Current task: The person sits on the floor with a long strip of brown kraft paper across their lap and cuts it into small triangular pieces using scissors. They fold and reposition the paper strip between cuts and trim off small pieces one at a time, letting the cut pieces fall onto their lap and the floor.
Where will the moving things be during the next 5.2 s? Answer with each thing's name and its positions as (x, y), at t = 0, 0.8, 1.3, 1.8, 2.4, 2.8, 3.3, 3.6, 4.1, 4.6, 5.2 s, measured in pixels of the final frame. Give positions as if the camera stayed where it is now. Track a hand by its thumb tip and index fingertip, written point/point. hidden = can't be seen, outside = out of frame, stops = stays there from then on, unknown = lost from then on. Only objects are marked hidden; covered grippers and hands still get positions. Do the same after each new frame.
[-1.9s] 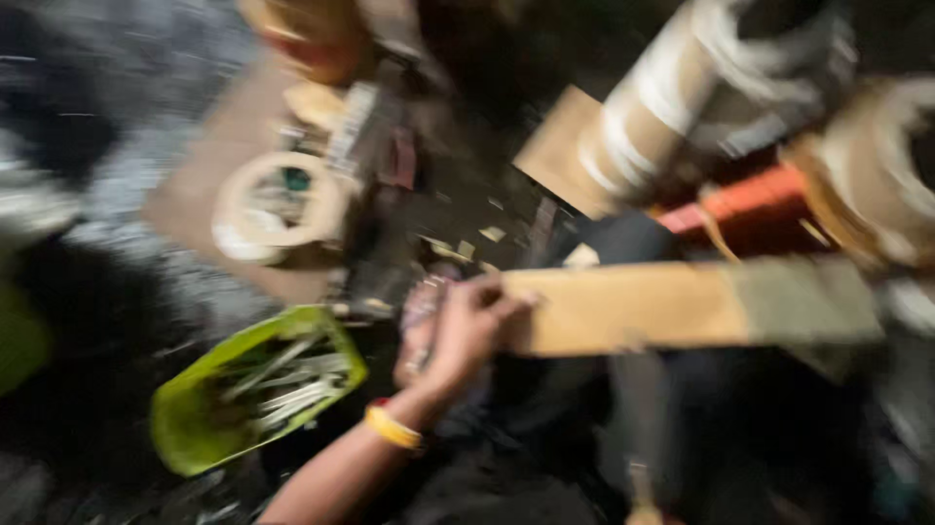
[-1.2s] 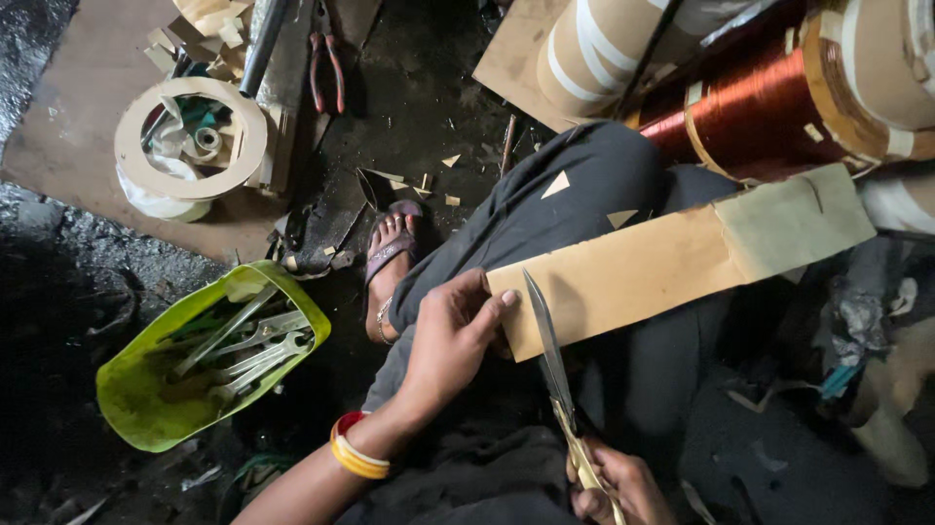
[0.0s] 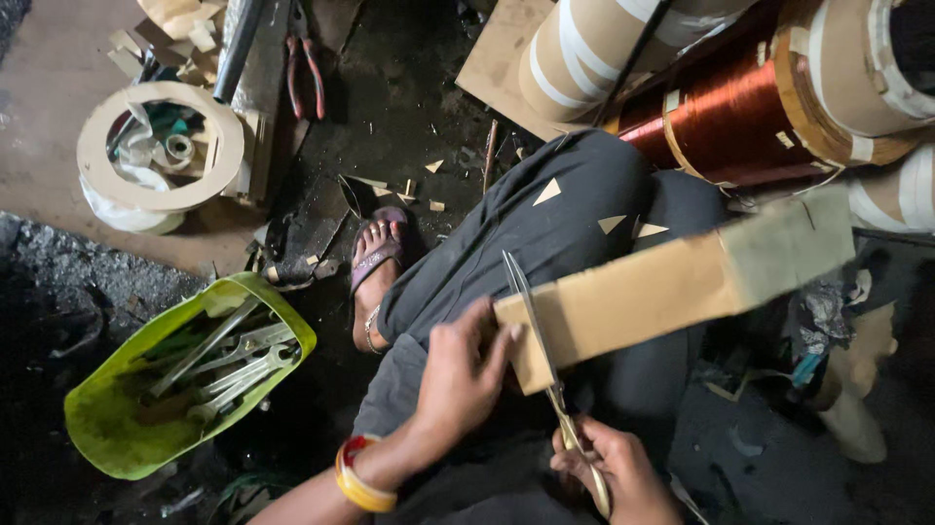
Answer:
large brass-handled scissors: (554, 386) (604, 352) (544, 363) (530, 360) (603, 345) (697, 359) (634, 373) (642, 367) (588, 363) (592, 355) (581, 356)
long kraft paper strip: (676, 286) (675, 255) stops
small folded kraft paper piece: hidden (457, 266) (534, 324) (533, 323) (556, 353) (581, 375) (589, 404) (597, 399) (642, 272) (600, 274) (590, 291)
left hand: (515, 327)/(498, 332) (443, 241)/(440, 269) (545, 294)/(534, 294) (541, 290)/(523, 297) (553, 328)/(533, 350) (572, 373)/(578, 376) (580, 391)/(585, 381) (594, 387)/(600, 383) (632, 276)/(632, 247) (594, 284)/(588, 260) (586, 300)/(588, 276)
right hand: (551, 460)/(559, 457) (615, 449)/(581, 426) (554, 441)/(536, 429) (527, 413)/(526, 423) (552, 411)/(575, 410) (601, 392)/(624, 384) (609, 394)/(627, 394) (603, 399)/(625, 393) (594, 447)/(556, 417) (603, 446)/(564, 410) (566, 412)/(561, 419)

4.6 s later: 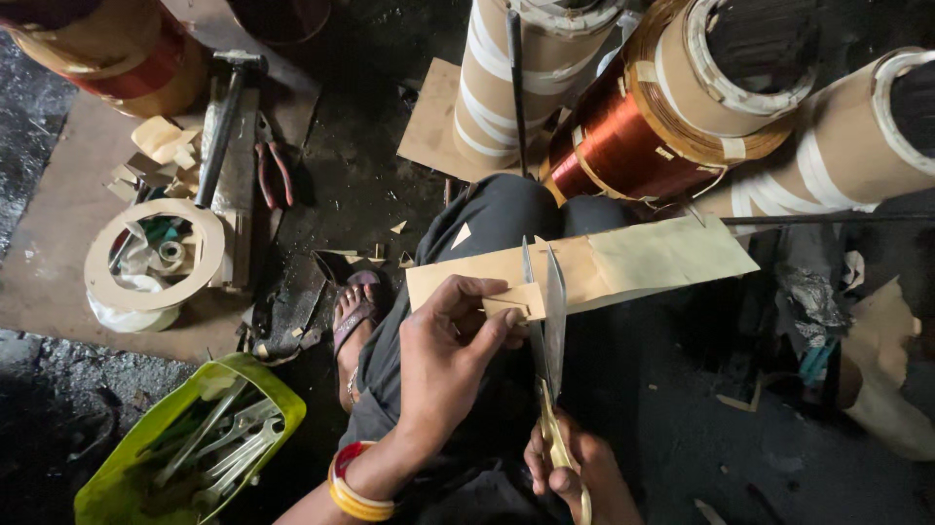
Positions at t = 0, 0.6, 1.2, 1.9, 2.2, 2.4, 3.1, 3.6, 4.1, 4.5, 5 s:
large brass-handled scissors: (548, 382) (544, 385) (596, 369) (716, 365) (724, 355) (720, 424) (743, 516) (750, 491) (547, 376) (519, 385) (517, 385)
small folded kraft paper piece: (516, 303) (515, 321) (518, 369) (545, 428) (553, 430) (560, 437) (557, 435) (565, 434) (471, 199) (489, 255) (478, 264)
left hand: (511, 314)/(504, 292) (511, 330)/(512, 307) (499, 343)/(516, 349) (537, 409)/(550, 372) (549, 428)/(561, 380) (554, 449)/(567, 390) (526, 421)/(539, 429) (524, 431)/(531, 428) (462, 256)/(454, 199) (477, 306)/(459, 270) (477, 308)/(476, 320)
right hand: (558, 472)/(536, 443) (533, 444)/(536, 453) (552, 452)/(570, 435) (568, 439)/(602, 414) (579, 422)/(598, 421) (560, 438)/(598, 420) (597, 457)/(633, 460) (595, 444)/(628, 443) (577, 470)/(537, 457) (527, 451)/(530, 465) (520, 446)/(527, 465)

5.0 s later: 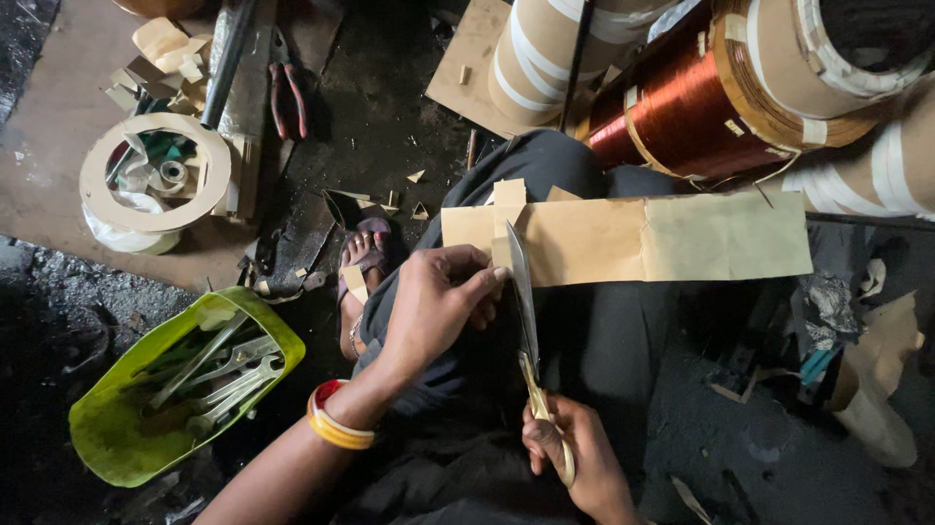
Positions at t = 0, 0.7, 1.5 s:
small folded kraft paper piece: (507, 226) (517, 243) (515, 263)
left hand: (501, 272)/(497, 284) (503, 294)/(499, 285) (505, 288)/(492, 294)
right hand: (525, 416)/(527, 433) (517, 415)/(521, 415) (527, 419)/(502, 414)

